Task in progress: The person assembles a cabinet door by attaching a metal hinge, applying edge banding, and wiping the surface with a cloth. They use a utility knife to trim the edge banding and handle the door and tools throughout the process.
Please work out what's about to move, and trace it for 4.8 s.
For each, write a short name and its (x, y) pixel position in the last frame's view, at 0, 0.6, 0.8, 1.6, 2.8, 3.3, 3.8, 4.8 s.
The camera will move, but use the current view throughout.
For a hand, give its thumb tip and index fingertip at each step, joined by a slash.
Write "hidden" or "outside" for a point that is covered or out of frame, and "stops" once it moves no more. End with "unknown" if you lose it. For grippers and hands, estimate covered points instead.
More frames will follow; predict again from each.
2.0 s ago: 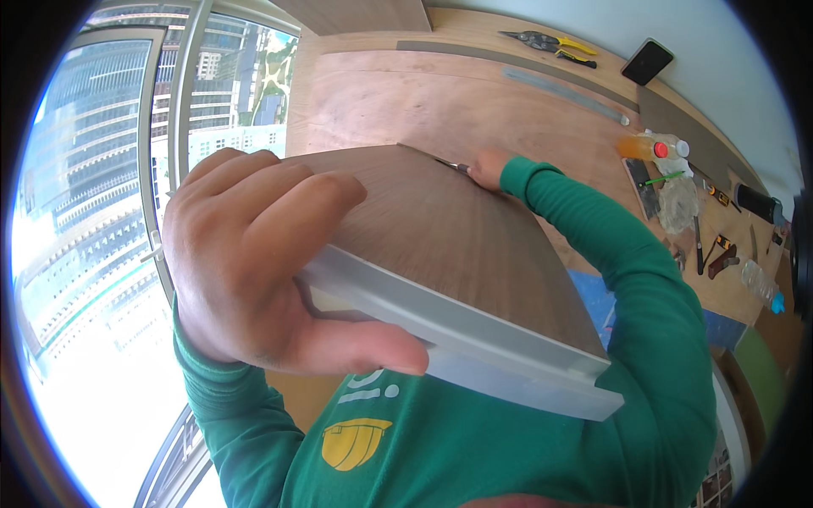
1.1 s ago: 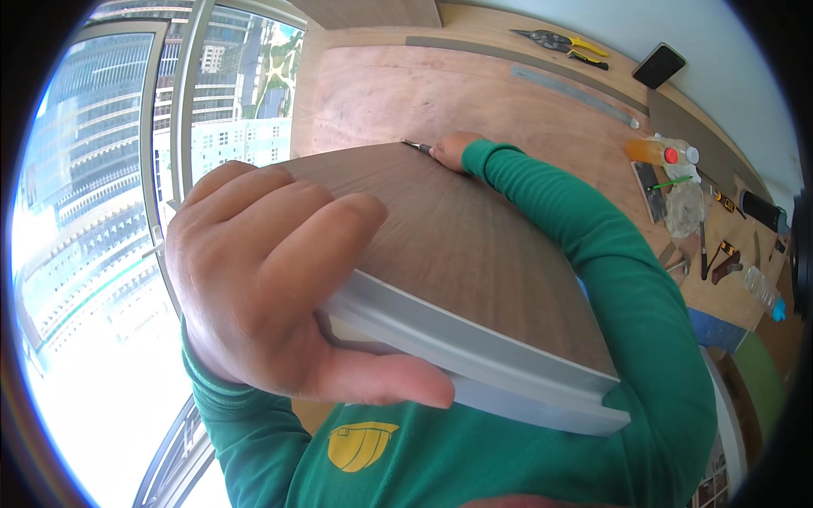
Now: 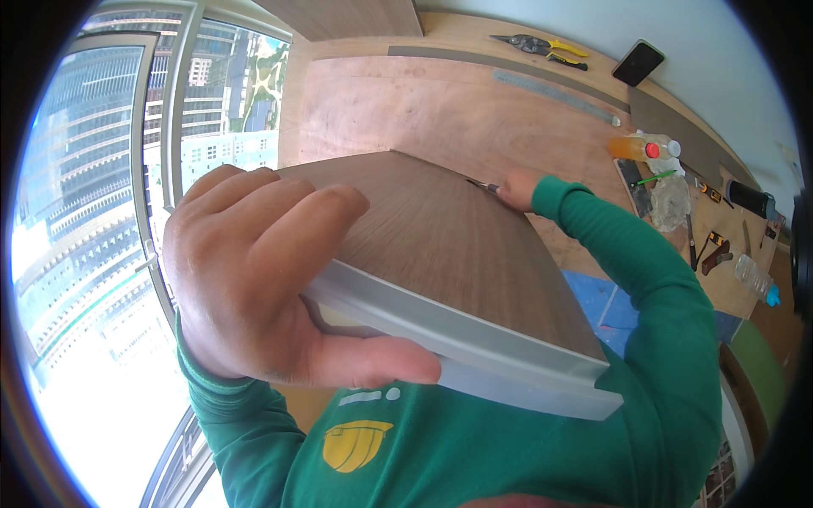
wood-grain cabinet door with white back and hinges: (438, 248) (443, 256) (441, 255) (437, 259) (384, 290) (340, 275) (334, 272) (328, 265)
black and orange utility knife: (495, 189) (414, 158) (414, 158) (501, 193) (556, 177) stops
thin strip of edge banding: hidden hidden hidden hidden (457, 173) (446, 169) (479, 136) (431, 203)
left hand: (429, 404)/(327, 213) (422, 413)/(325, 226) (425, 412)/(324, 225) (430, 406)/(327, 220) (246, 349)/(262, 322) (208, 331)/(205, 302) (205, 322)/(203, 292) (187, 306)/(194, 284)
right hand: (495, 189)/(509, 194) (416, 159)/(428, 165) (414, 158)/(426, 163) (505, 195)/(517, 197) (516, 193)/(519, 194) (499, 187)/(495, 179) (512, 181)/(511, 178) (484, 229)/(483, 229)

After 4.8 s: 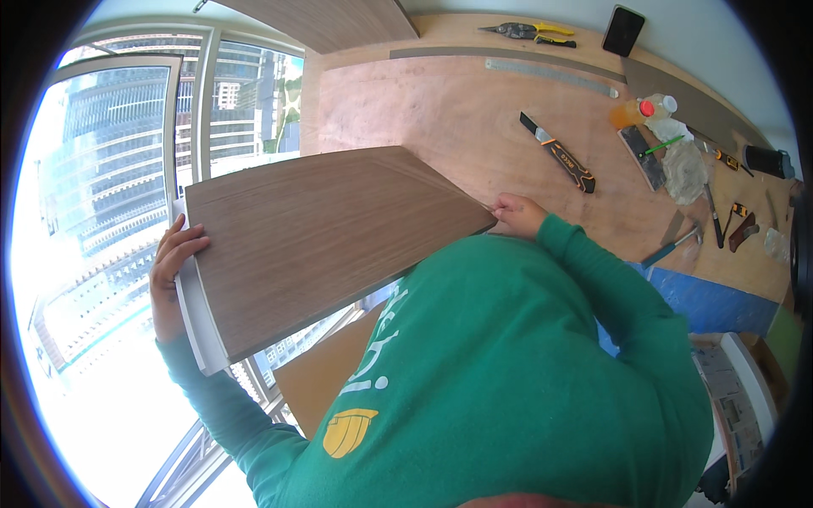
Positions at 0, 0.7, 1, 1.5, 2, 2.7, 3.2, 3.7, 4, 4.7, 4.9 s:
wood-grain cabinet door with white back and hinges: (330, 235) (340, 198) (334, 183) (338, 200) (329, 210) (313, 160) (393, 108) (389, 110) stops
thin strip of edge banding: (438, 188) (546, 198) hidden hidden hidden hidden hidden hidden hidden hidden hidden
left hand: (203, 266)/(211, 245) (194, 215)/(183, 177) (181, 162)/(191, 134) (199, 185)/(201, 165) (168, 254)/(183, 221) (162, 299)/(164, 262) (202, 228)/(219, 207) (222, 232)/(239, 214) stops
right hand: (493, 212)/(493, 213) (574, 250)/(576, 246) (603, 361)/(603, 362) (526, 198)/(525, 206) (452, 177)/(463, 185) (525, 67)/(495, 79) (620, 90)/(581, 81) (612, 85)/(580, 105) (600, 83)/(584, 115) (568, 102)/(570, 103) (558, 114)/(567, 96)

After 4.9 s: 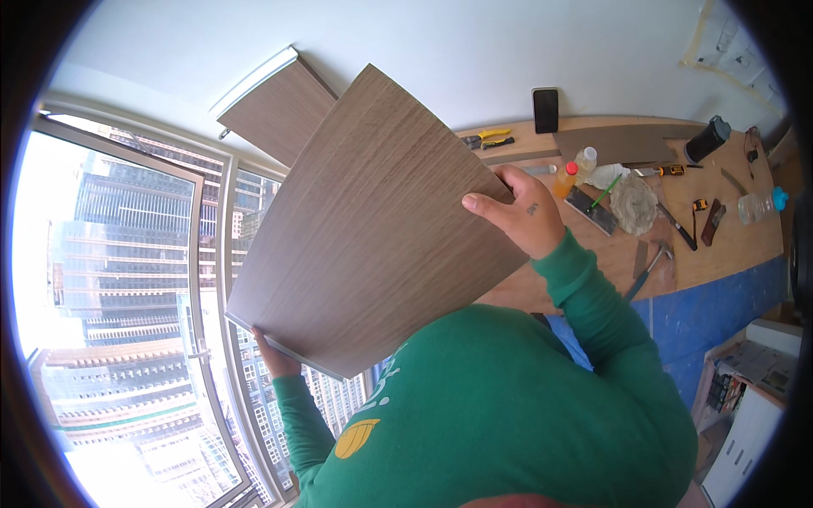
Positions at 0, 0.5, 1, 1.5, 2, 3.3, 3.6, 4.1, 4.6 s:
wood-grain cabinet door with white back and hinges: (372, 229) (372, 230) (382, 224) (384, 222) (376, 236) (346, 274) (345, 279) (332, 296) (331, 302)
left hand: (252, 328)/(265, 318) (252, 327)/(265, 317) (246, 325)/(258, 315) (240, 325)/(253, 313) (184, 338)/(196, 317) (308, 289)/(288, 263) (248, 262)/(281, 249) (253, 251)/(272, 255) (259, 252)/(270, 263)
right hand: (466, 198)/(479, 185) (497, 167)/(480, 179) (504, 178)/(489, 188) (502, 176)/(488, 187) (514, 198)/(502, 205) (522, 287)/(527, 296) (465, 278)/(463, 273) (458, 297)/(443, 267) (457, 300)/(453, 276)

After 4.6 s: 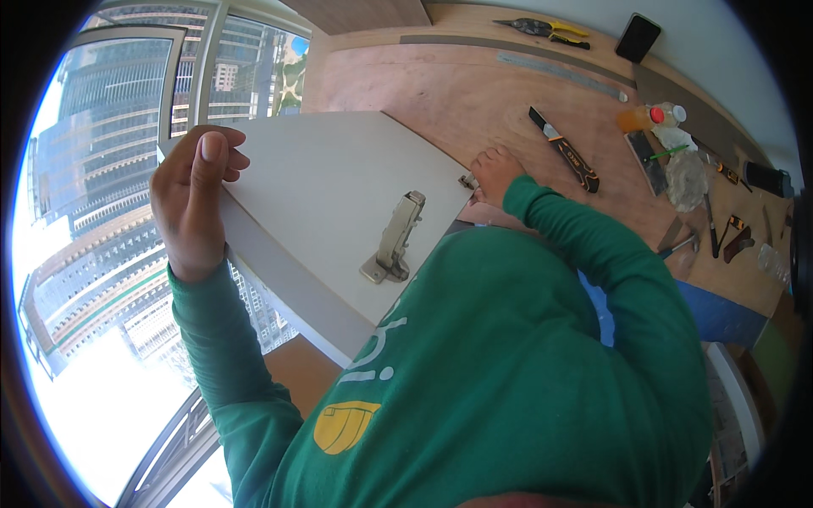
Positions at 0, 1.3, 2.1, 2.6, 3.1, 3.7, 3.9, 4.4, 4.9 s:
wood-grain cabinet door with white back and hinges: (330, 206) (332, 209) (347, 187) (351, 160) (361, 143) (365, 131) (368, 133) (372, 135) (375, 135)
black and orange utility knife: (567, 151) (567, 151) (562, 147) (508, 185) (483, 180) (483, 182) (501, 186) (500, 188) (481, 178)
left hand: (212, 129)/(237, 139) (215, 122)/(242, 137) (277, 112)/(264, 90) (268, 60)/(263, 43) (265, 47)/(260, 32) (269, 42)/(259, 30) (265, 49)/(259, 37) (258, 54)/(259, 41) (256, 52)/(257, 42)
right hand: (476, 198)/(478, 169) (518, 186)/(529, 192) (559, 156)/(569, 140) (499, 191)/(497, 190) (476, 179)/(480, 189) (481, 183)/(483, 196) (499, 191)/(498, 201) (503, 197)/(506, 205) (481, 183)/(485, 195)

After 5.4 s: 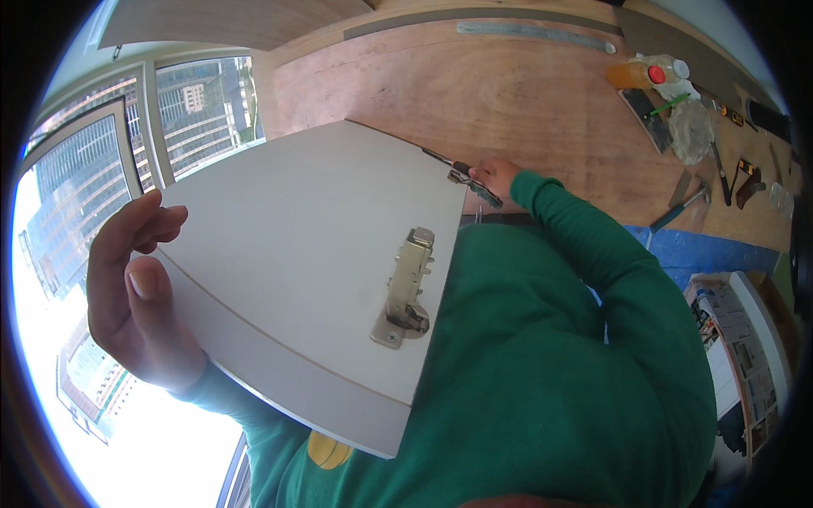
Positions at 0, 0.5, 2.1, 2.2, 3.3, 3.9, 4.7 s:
wood-grain cabinet door with white back and hinges: (318, 251) (312, 249) (307, 256) (306, 255) (295, 246) stops
black and orange utility knife: (467, 169) (483, 177) (481, 168) (476, 166) (433, 153) (477, 173) (516, 187)
left hand: (140, 257)/(151, 193) (144, 255)/(151, 191) (140, 275)/(151, 199) (140, 276)/(152, 201) (135, 284)/(146, 194) (141, 286)/(143, 196) (142, 296)/(150, 207)
right hand: (470, 171)/(477, 179) (487, 181)/(495, 190) (482, 173)/(490, 181) (474, 169)/(483, 179) (434, 155)/(451, 164) (478, 172)/(492, 183) (514, 191)/(526, 198)

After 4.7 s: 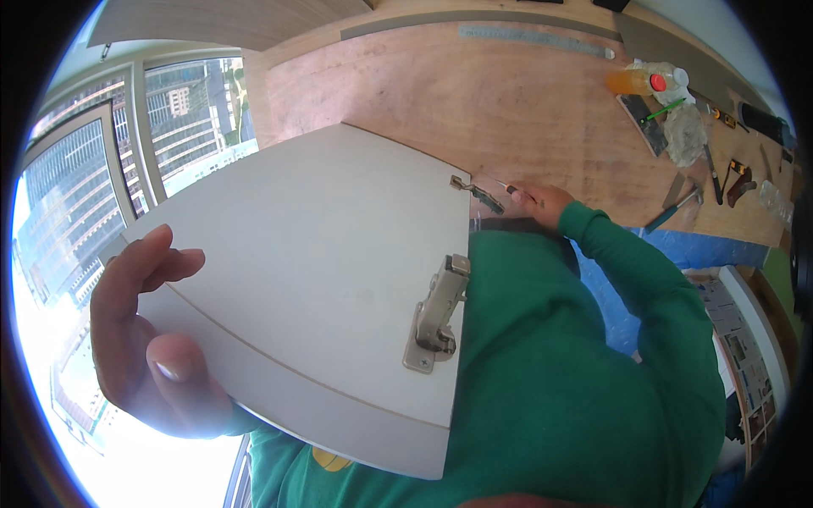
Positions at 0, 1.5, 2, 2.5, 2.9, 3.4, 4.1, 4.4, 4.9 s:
wood-grain cabinet door with white back and hinges: (328, 271) (309, 260) (308, 261) (318, 260) (310, 263) (248, 265) (227, 254) (213, 252) (203, 248)
black and orange utility knife: (516, 192) (464, 175) (501, 191) (510, 190) (430, 150) (371, 132) (366, 133) (364, 133) (388, 138)
left hand: (160, 346)/(150, 226) (148, 349)/(151, 224) (172, 360)/(142, 218) (152, 344)/(155, 224) (164, 338)/(147, 219) (167, 358)/(147, 215) (188, 382)/(149, 221) (208, 403)/(150, 219) (214, 388)/(153, 194)
right hand: (515, 195)/(525, 202) (463, 173)/(477, 182) (497, 191)/(510, 197) (509, 191)/(520, 199) (429, 150)/(439, 155) (372, 134)/(383, 138) (366, 131)/(380, 134) (365, 132)/(380, 136) (393, 138)/(409, 143)

